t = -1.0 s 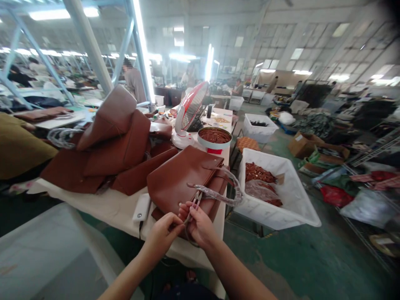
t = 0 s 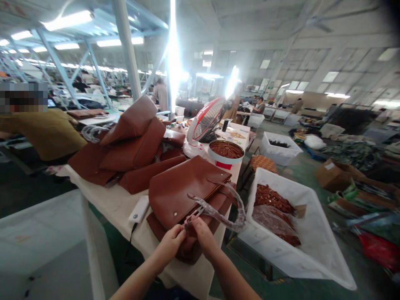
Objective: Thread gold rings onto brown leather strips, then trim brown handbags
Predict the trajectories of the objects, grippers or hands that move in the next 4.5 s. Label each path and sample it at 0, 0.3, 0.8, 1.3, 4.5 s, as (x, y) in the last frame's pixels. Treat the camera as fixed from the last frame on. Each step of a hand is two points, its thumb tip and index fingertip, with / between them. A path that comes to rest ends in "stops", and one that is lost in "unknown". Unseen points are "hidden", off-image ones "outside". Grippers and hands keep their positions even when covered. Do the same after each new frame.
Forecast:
small metal thread snips: (195, 215) (190, 224) (195, 223) hidden (193, 227)
left hand: (191, 231)/(188, 235) (191, 231)/(189, 236) (189, 232)/(185, 241) (186, 231)/(190, 230) (193, 242)/(196, 253)
right hand: (193, 216)/(187, 221) (193, 228)/(192, 225) (196, 224)/(189, 224) (186, 235)/(178, 232) (195, 239)/(192, 228)

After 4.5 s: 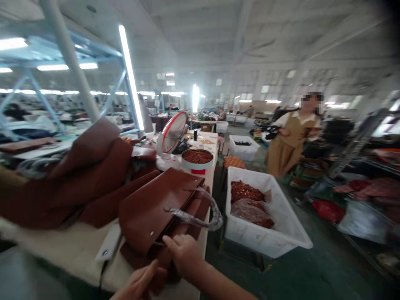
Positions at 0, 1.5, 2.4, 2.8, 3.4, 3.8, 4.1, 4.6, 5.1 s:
small metal thread snips: (161, 243) (154, 230) (152, 230) (160, 225) (154, 228) (153, 229) (157, 227) (155, 228) (154, 228)
left hand: (158, 258)/(164, 269) (143, 232)/(144, 236) (148, 234)/(146, 239) (139, 235)/(138, 242) (142, 227)/(145, 232) (141, 222)/(143, 228) (142, 233)/(143, 234) (152, 227)/(149, 232) (150, 227)/(149, 232)
right hand: (165, 255)/(161, 244) (157, 232)/(159, 231) (157, 232)/(159, 228) (164, 227)/(166, 226) (159, 227)/(161, 226) (157, 229)/(159, 227) (161, 227)/(163, 225) (158, 229)/(160, 226) (157, 229)/(159, 226)

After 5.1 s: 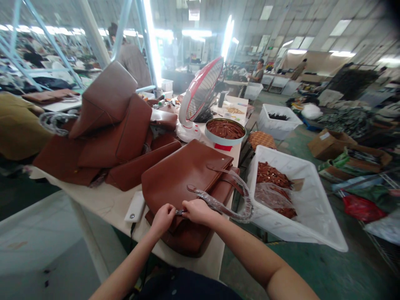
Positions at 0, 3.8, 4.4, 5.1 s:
small metal thread snips: (180, 212) (227, 160) stops
right hand: (184, 214)/(185, 210) (229, 161)/(231, 161) (228, 161)/(230, 161) (229, 158)/(231, 159)

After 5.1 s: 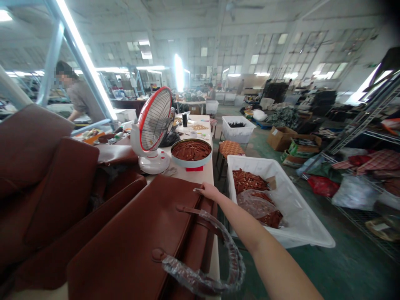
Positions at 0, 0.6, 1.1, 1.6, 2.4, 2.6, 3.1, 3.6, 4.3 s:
brown leather handbag with plastic-wrapped handles: (143, 240) (167, 245) (196, 251) (193, 255) (193, 260) (192, 258) (191, 258) (193, 269) (198, 235)
small metal thread snips: (198, 191) (238, 204) (370, 249) outside outside outside outside (219, 288) (131, 228)

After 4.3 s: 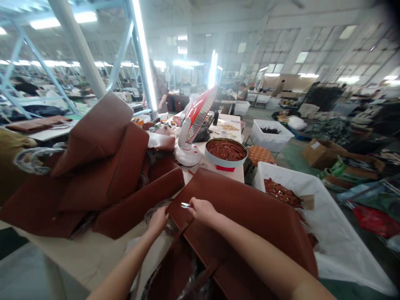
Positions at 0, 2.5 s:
brown leather handbag with plastic-wrapped handles: (241, 229) (126, 183)
small metal thread snips: (186, 206) (209, 260)
left hand: (172, 213)/(171, 209) (103, 293)/(97, 279)
right hand: (190, 210)/(191, 207) (207, 264)/(207, 268)

